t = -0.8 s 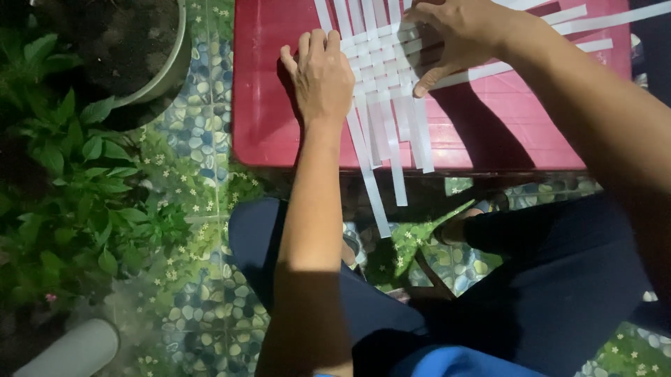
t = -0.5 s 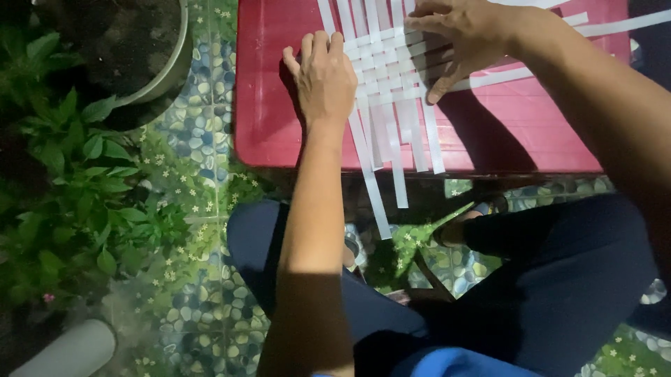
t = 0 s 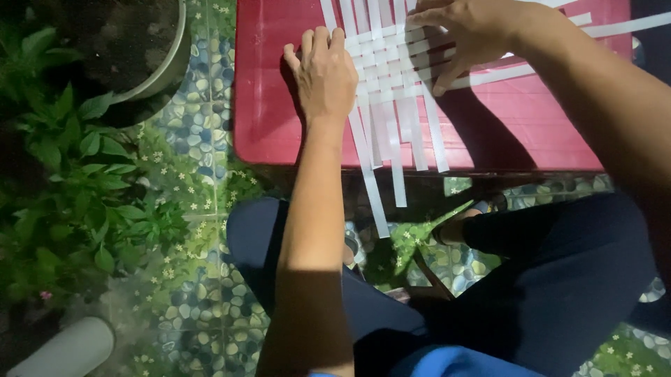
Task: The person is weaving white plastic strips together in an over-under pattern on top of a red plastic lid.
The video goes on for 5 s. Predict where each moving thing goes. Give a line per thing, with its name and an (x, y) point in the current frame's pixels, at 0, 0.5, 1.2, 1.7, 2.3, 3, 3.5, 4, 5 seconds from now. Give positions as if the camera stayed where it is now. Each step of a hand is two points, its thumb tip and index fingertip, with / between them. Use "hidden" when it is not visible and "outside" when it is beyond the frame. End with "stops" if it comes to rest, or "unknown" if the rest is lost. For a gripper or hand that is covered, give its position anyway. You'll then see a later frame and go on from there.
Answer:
left hand: (337, 50)/(340, 35) (339, 50)/(340, 35) (339, 51)/(343, 34) (337, 50)/(342, 34) (338, 52)/(342, 34) (343, 53)/(342, 31) (444, 40)/outside (425, 81)/(415, 22) (421, 76)/(418, 23)
right hand: (441, 92)/(415, 16) (442, 92)/(418, 19) (445, 98)/(423, 26) (437, 99)/(417, 27) (428, 100)/(411, 33) (431, 99)/(413, 29) (432, 95)/(410, 29) (429, 102)/(418, 8) (430, 87)/(418, 29)

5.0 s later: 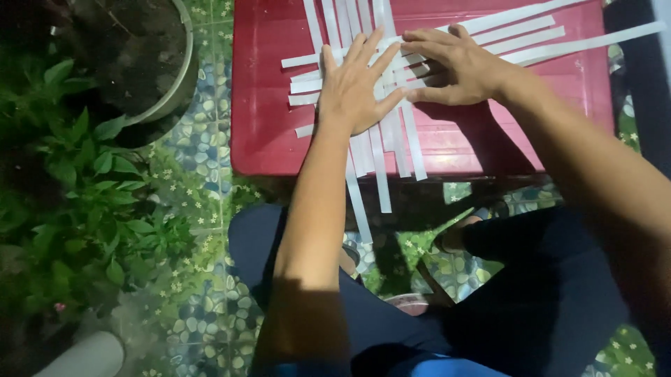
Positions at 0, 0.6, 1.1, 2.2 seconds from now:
left hand: (407, 88)/(401, 40) (389, 75)/(387, 40) (384, 73)/(381, 47) (379, 68)/(379, 48)
right hand: (415, 97)/(402, 46) (401, 59)/(401, 40) (404, 60)/(404, 45) (404, 50)/(405, 50)

